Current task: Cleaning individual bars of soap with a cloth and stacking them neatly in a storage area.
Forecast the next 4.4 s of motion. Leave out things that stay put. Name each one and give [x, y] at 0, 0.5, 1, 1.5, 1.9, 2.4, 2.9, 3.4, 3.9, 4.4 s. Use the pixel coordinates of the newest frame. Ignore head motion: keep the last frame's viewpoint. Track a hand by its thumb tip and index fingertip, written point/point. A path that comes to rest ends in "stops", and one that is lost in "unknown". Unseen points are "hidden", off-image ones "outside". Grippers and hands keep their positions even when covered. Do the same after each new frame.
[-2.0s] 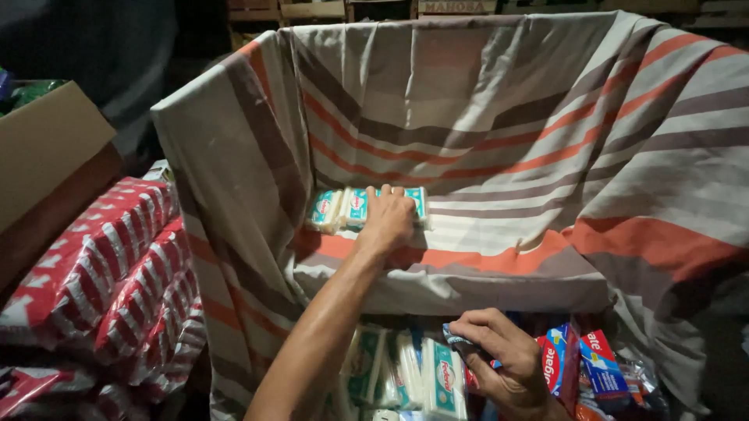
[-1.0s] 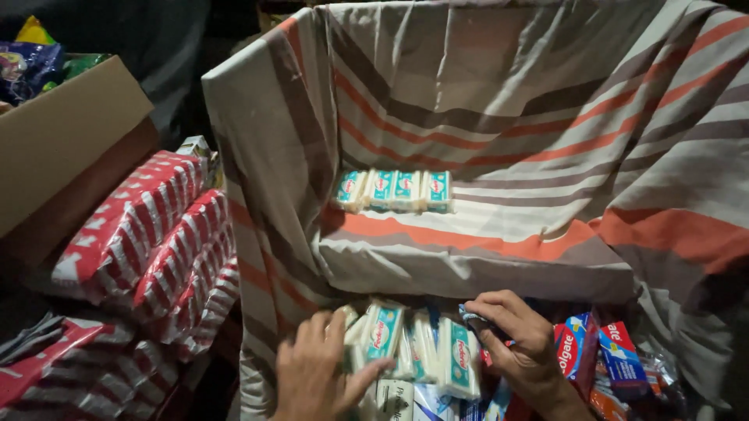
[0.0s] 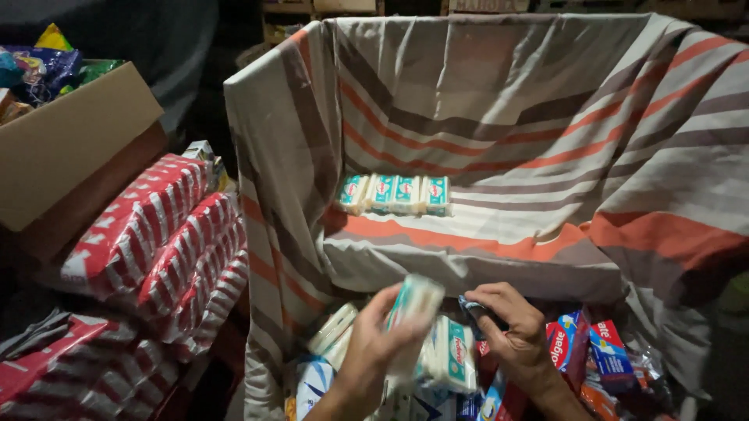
blue cleaning cloth: [472, 308] [487, 287] [452, 251] [449, 213] [422, 278] [431, 223] [461, 207] [468, 209] [427, 282] [431, 237]
white soap bar in teal wrapper: [413, 313] [433, 243] [438, 252] [435, 254] [436, 251] [438, 265] [438, 258] [443, 259] [445, 256] [439, 270]
left hand: [425, 322]/[418, 288] [451, 229]/[442, 227] [420, 221]/[457, 241] [422, 219]/[450, 239] [419, 222]/[443, 243] [424, 226]/[448, 243] [423, 220]/[448, 256] [435, 227]/[454, 256] [437, 232]/[458, 228] [434, 232]/[456, 230]
right hand: [478, 311]/[468, 296] [497, 290]/[494, 272] [445, 280]/[438, 258] [454, 221]/[450, 202] [424, 293]/[416, 283] [435, 243]/[422, 239] [471, 210]/[458, 202] [480, 211]/[467, 194] [433, 311]/[422, 295] [441, 246]/[424, 243]

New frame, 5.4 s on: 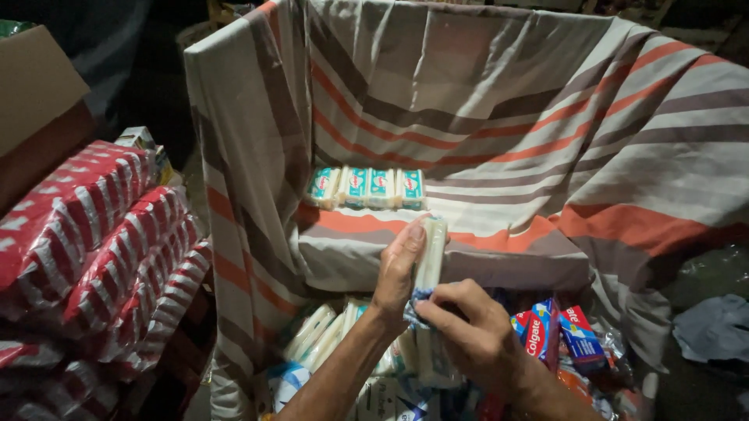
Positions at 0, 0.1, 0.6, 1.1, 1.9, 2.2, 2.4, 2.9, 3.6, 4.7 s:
blue cleaning cloth: [418, 308] [429, 284] [422, 280] [404, 283] [427, 278] [476, 246] [427, 215] [437, 266] [447, 288] [475, 255]
white soap bar in teal wrapper: [429, 260] [427, 256] [407, 244] [403, 241] [403, 242] [410, 243] [413, 247] [415, 247] [410, 249] [423, 259]
left hand: [418, 228]/[433, 215] [413, 225]/[441, 237] [377, 217]/[429, 227] [373, 218]/[426, 220] [371, 216]/[428, 220] [381, 223]/[425, 219] [387, 218]/[427, 213] [386, 216]/[435, 218] [375, 221]/[429, 221] [415, 222]/[428, 244]
right hand: [437, 316]/[422, 303] [441, 301]/[430, 288] [425, 295]/[417, 289] [408, 295]/[400, 285] [429, 290]/[421, 277] [487, 253]/[480, 239] [435, 228]/[427, 211] [444, 281]/[430, 272] [462, 300]/[452, 285] [483, 261]/[477, 246]

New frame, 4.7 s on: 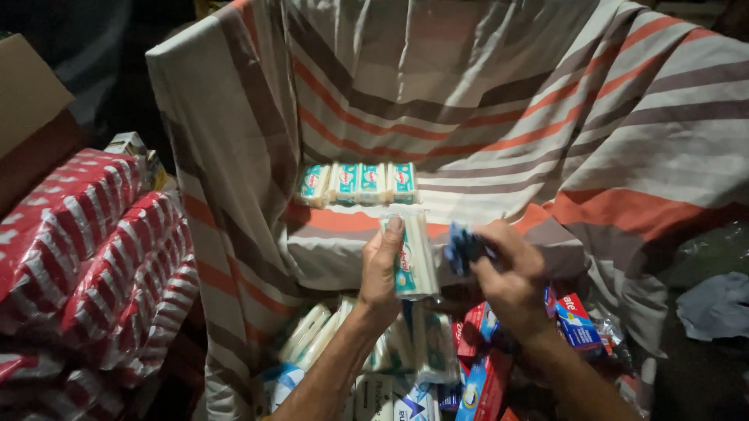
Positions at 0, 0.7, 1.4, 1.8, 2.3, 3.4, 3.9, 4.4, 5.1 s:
blue cleaning cloth: [463, 248] [441, 294] [431, 291] [445, 242] [420, 285] [479, 246] [457, 226] [461, 230] [426, 291]
white soap bar in teal wrapper: [411, 254] [407, 252] [410, 252] [411, 258] [399, 258] [432, 262] [447, 267] [444, 268] [405, 250]
left hand: [401, 217]/[416, 238] [392, 218]/[404, 237] [389, 219]/[414, 214] [398, 227]/[406, 202] [392, 226]/[413, 214] [434, 245]/[429, 208] [456, 271]/[440, 208] [450, 264]/[440, 208] [389, 225]/[400, 191]
right hand: [472, 253]/[465, 238] [459, 315]/[441, 291] [442, 314]/[430, 292] [461, 241]/[445, 229] [433, 308]/[416, 288] [500, 256]/[488, 242] [475, 232]/[460, 230] [477, 240]/[462, 234] [436, 317]/[425, 296]

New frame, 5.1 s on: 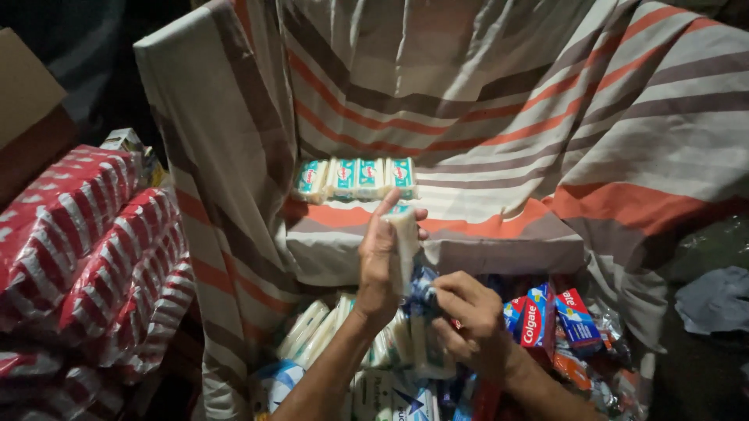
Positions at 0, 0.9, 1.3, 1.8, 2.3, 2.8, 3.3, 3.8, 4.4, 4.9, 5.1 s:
blue cleaning cloth: [424, 290] [421, 288] [454, 263] [424, 248] [452, 219] [454, 299] [442, 232] [451, 235] [480, 232] [461, 236] [429, 281]
white soap bar in teal wrapper: [403, 248] [395, 243] [402, 245] [411, 250] [417, 255] [410, 251] [418, 254] [420, 256] [431, 264] [426, 262] [410, 253]
left hand: [386, 223]/[397, 189] [361, 214]/[391, 192] [367, 215]/[403, 195] [388, 216]/[416, 199] [410, 219]/[425, 217] [387, 219]/[401, 230] [398, 216]/[413, 209] [401, 221]/[414, 211] [421, 234]/[427, 212] [412, 230]/[420, 209] [389, 218]/[404, 204]
right hand: [434, 316]/[423, 295] [428, 308]/[428, 302] [462, 280]/[456, 269] [436, 266]/[430, 257] [454, 223]/[445, 200] [460, 303]/[450, 310] [441, 237]/[430, 231] [460, 239]/[459, 234] [492, 227]/[483, 210] [464, 239]/[460, 231] [432, 285]/[427, 281]

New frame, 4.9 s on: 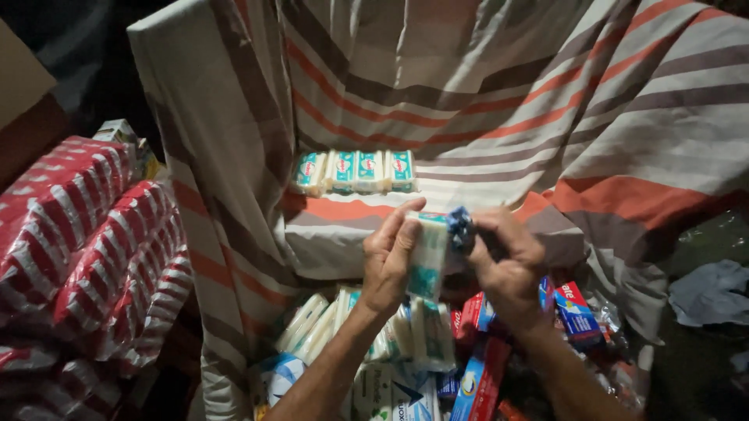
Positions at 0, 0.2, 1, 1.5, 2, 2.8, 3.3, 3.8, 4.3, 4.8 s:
blue cleaning cloth: [461, 229] [429, 274] [417, 297] [422, 288] [437, 276] [440, 214] [419, 280] [421, 191] [435, 239] [436, 297]
white soap bar in teal wrapper: [426, 255] [410, 246] [402, 239] [405, 242] [401, 243] [419, 253] [409, 238] [424, 244] [404, 241] [420, 231]
left hand: [412, 222]/[420, 201] [389, 211]/[403, 197] [372, 208]/[393, 193] [407, 222]/[406, 212] [385, 216]/[407, 199] [412, 224]/[431, 228] [389, 214]/[425, 212] [404, 220]/[425, 238] [397, 224]/[402, 230] [405, 218]/[391, 188]
right hand: [464, 232]/[461, 224] [432, 278]/[427, 274] [421, 301]/[421, 294] [424, 294]/[429, 289] [427, 292]/[436, 281] [452, 205]/[447, 198] [424, 293]/[412, 289] [442, 194]/[429, 182] [434, 255]/[431, 271] [429, 264]/[417, 250]

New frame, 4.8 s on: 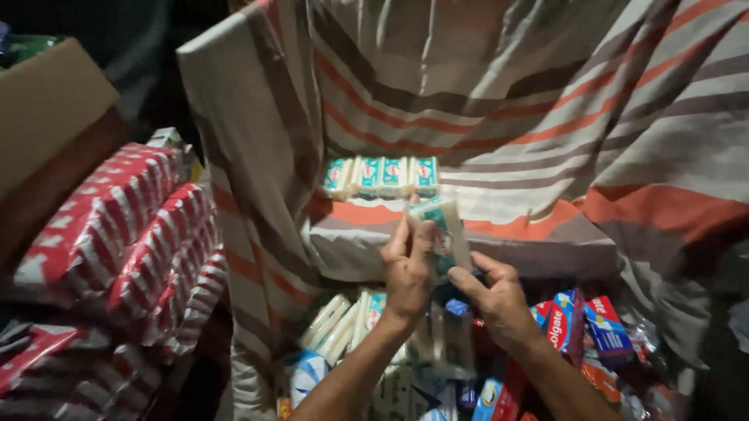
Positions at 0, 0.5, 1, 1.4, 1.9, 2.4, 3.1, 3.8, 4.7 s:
blue cleaning cloth: [458, 304] [480, 269] [453, 270] [442, 277] [439, 277] [439, 288] [457, 269] [470, 220] [453, 194]
white soap bar in teal wrapper: [442, 237] [440, 224] [360, 145] [340, 162] [339, 162] [331, 168] stops
white soap bar in teal wrapper: [371, 316] [371, 316] [371, 316] [371, 316] [371, 316] [371, 316] [390, 294] [429, 226] [429, 232]
left hand: [427, 223]/[415, 194] [470, 240]/[423, 206] [373, 159]/[348, 149] [351, 152]/[330, 155] [345, 160]/[331, 155] [366, 270]/[358, 261] [385, 298]/[382, 263] [408, 211]/[443, 217] [411, 217]/[449, 235]
right hand: [451, 270]/[440, 256] [456, 270]/[475, 285] [450, 284]/[471, 297] [441, 290]/[464, 300] [436, 291]/[455, 298] [447, 292]/[437, 272] [463, 268]/[465, 250] [488, 222]/[492, 204] [455, 215]/[450, 195]

